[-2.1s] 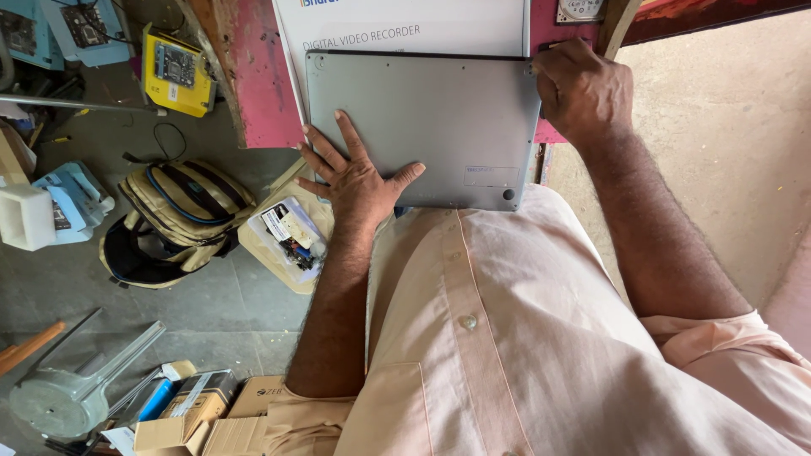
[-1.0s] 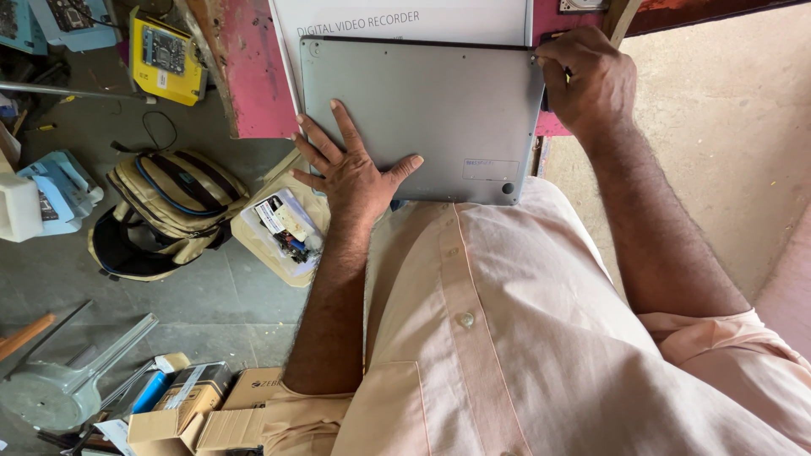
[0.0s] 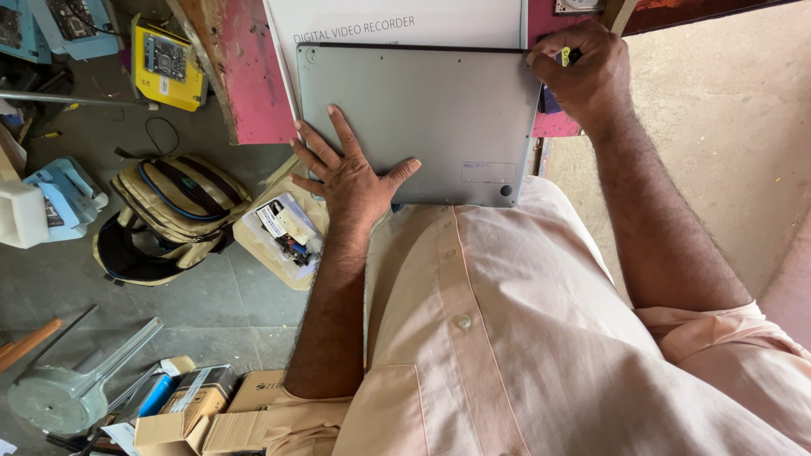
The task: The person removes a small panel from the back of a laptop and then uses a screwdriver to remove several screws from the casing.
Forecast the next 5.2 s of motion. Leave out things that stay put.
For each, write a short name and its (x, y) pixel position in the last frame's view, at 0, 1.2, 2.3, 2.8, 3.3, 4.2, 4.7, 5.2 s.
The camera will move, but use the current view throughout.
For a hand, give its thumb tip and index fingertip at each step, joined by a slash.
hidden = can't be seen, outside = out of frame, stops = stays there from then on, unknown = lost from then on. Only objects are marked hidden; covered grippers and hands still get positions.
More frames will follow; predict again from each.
small black and green screwdriver: (573, 56) (559, 52) (549, 59) (539, 64) (529, 69) (520, 67) (517, 67) hidden
left hand: (420, 169)/(328, 111) (418, 169)/(328, 110) (419, 168)/(329, 111) (417, 166)/(326, 111) (418, 171)/(327, 114) (411, 172)/(318, 120) (409, 172)/(316, 120) (315, 204)/(274, 193)
right hand: (542, 57)/(541, 57) (560, 46)/(567, 43) (568, 67)/(551, 67) unknown

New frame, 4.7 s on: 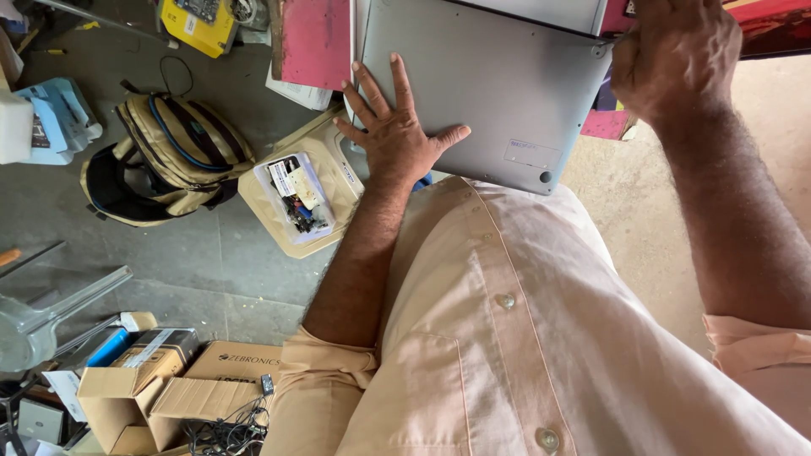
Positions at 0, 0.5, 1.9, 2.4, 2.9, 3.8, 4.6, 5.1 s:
small black and green screwdriver: (616, 37) hidden hidden (639, 284) (622, 155) (634, 175) (637, 162) (662, 116)
left hand: (467, 134)/(391, 58) (368, 146)/(329, 124) outside outside (544, 150)/(547, 141) (589, 162)/(585, 161) (590, 166)/(606, 144) (508, 132)/(478, 33)
right hand: (663, 20)/outside (631, 25)/outside unknown

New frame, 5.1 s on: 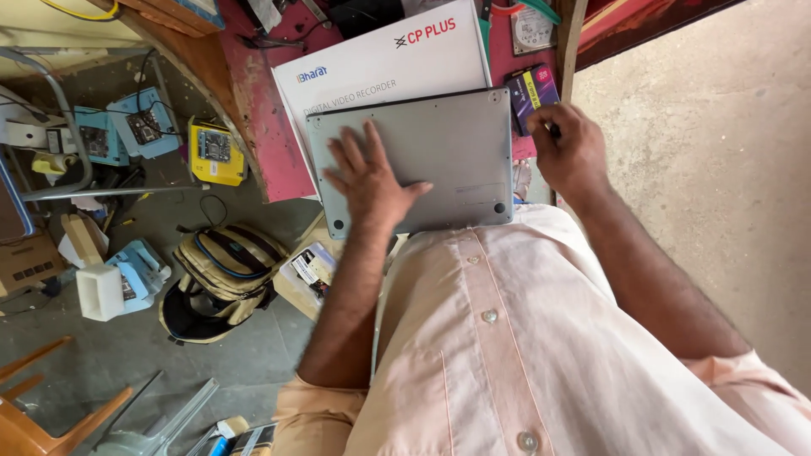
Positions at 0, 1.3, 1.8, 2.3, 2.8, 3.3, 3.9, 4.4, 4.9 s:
small black and green screwdriver: (553, 129) (538, 99) (528, 101) (532, 90) (534, 85) (532, 72) (524, 76) stops
left hand: (430, 184)/(367, 119) (425, 198)/(353, 122) stops
right hand: (535, 124)/(533, 125) (519, 87)/(516, 89) (510, 90)/(507, 90) (508, 91)/(504, 86) (507, 89)/(506, 84) (521, 86)/(518, 73) (514, 70)/(528, 65) stops

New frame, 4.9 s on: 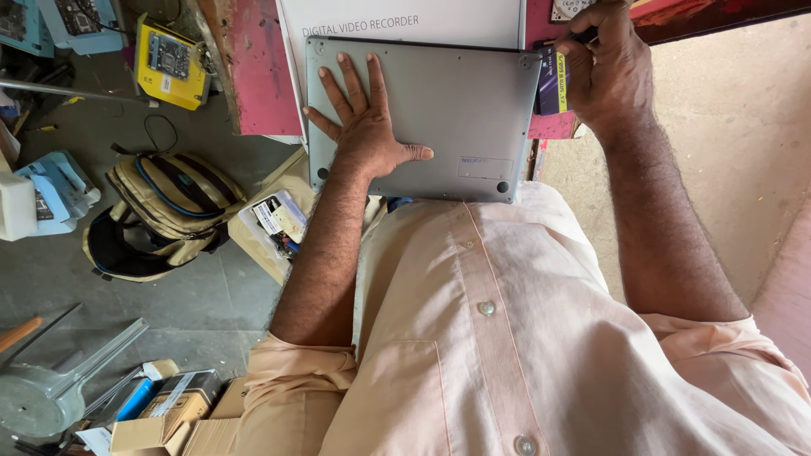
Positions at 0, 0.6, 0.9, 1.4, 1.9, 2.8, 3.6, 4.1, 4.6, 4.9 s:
small black and green screwdriver: (577, 38) (577, 38) (576, 37) (557, 44) (545, 49) (548, 56) (543, 49) (531, 59) stops
left hand: (431, 158)/(369, 56) (431, 158)/(369, 56) (431, 158)/(369, 57) (430, 155)/(365, 54) (424, 157)/(362, 55) (382, 169)/(332, 143) (371, 280)/(353, 276) (369, 276)/(352, 273) (393, 294)/(377, 293) (385, 284)/(369, 281)
right hand: (566, 33)/(584, 24) (567, 31)/(585, 23) (567, 30)/(583, 23) (535, 50)/(568, 16) (569, 25)/(561, 21) (565, 31)/(558, 5) (572, 26)/(561, 10) (548, 39)/(544, 20) (544, 45)/(543, 27) (551, 42)/(555, 20)

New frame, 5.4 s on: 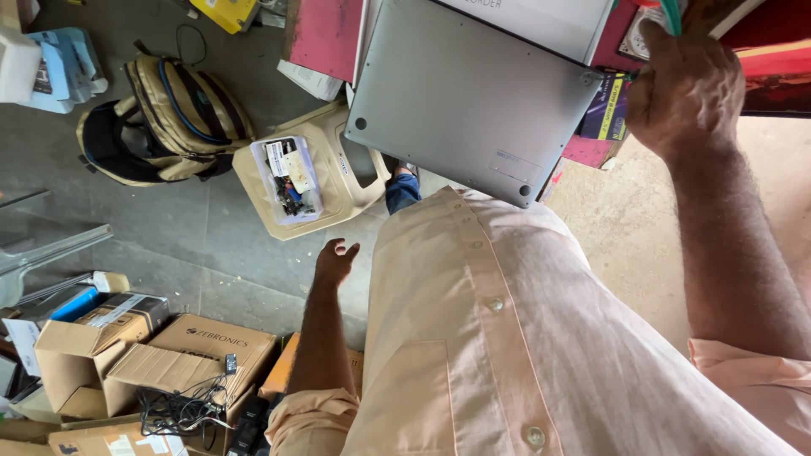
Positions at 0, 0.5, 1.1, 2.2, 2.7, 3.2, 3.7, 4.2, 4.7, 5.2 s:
small black and green screwdriver: (627, 73) (618, 71) (607, 64) (660, 56) (663, 179) (629, 242) (620, 266) (621, 265) (616, 252) (632, 204)
left hand: (358, 246)/(340, 239) (361, 244)/(343, 238) (364, 248)/(347, 242) (362, 242)/(346, 236) (312, 129)/(308, 123) (348, 1)/outside outside outside outside (353, 106)/(351, 101)
right hand: (656, 55)/(650, 22) (642, 51)/(650, 10) (625, 44)/(625, 25) (662, 50)/(663, 31) (685, 175)/(670, 180) (643, 246)/(637, 245) (630, 270)/(628, 270) (631, 267)/(629, 268) (627, 253)/(624, 253) (623, 198)/(635, 207)

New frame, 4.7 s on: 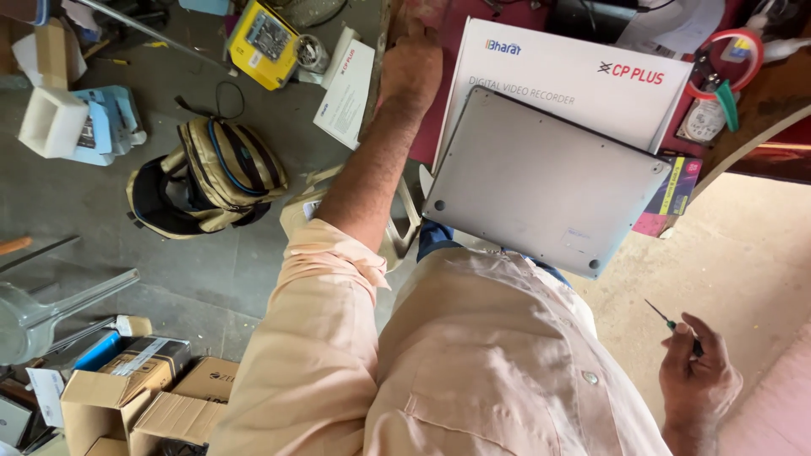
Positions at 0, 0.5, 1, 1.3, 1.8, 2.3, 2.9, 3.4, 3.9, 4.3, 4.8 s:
small black and green screwdriver: (674, 327) (699, 290) (583, 281) (560, 283) (560, 269) (581, 153) (495, 97) (485, 94) (488, 73) (487, 70) (533, 58)
left hand: (426, 51)/(424, 40) (434, 198)/(433, 194) (531, 286)/(512, 271) (520, 285)/(496, 271) (519, 261)/(500, 251) (468, 228)/(419, 200) (471, 227)/(436, 187) (472, 228)/(436, 186) (474, 228)/(436, 187) (472, 226)/(433, 185) (464, 219)/(431, 186)
right hand: (686, 329)/(683, 328) (689, 284)/(701, 294) (556, 285)/(554, 278) (531, 289)/(528, 282) (534, 269)/(537, 264) (566, 152)/(565, 151) (484, 104)/(482, 99) (481, 99)/(475, 98) (479, 99)/(477, 91) (476, 100)/(474, 93) (509, 77)/(514, 52)

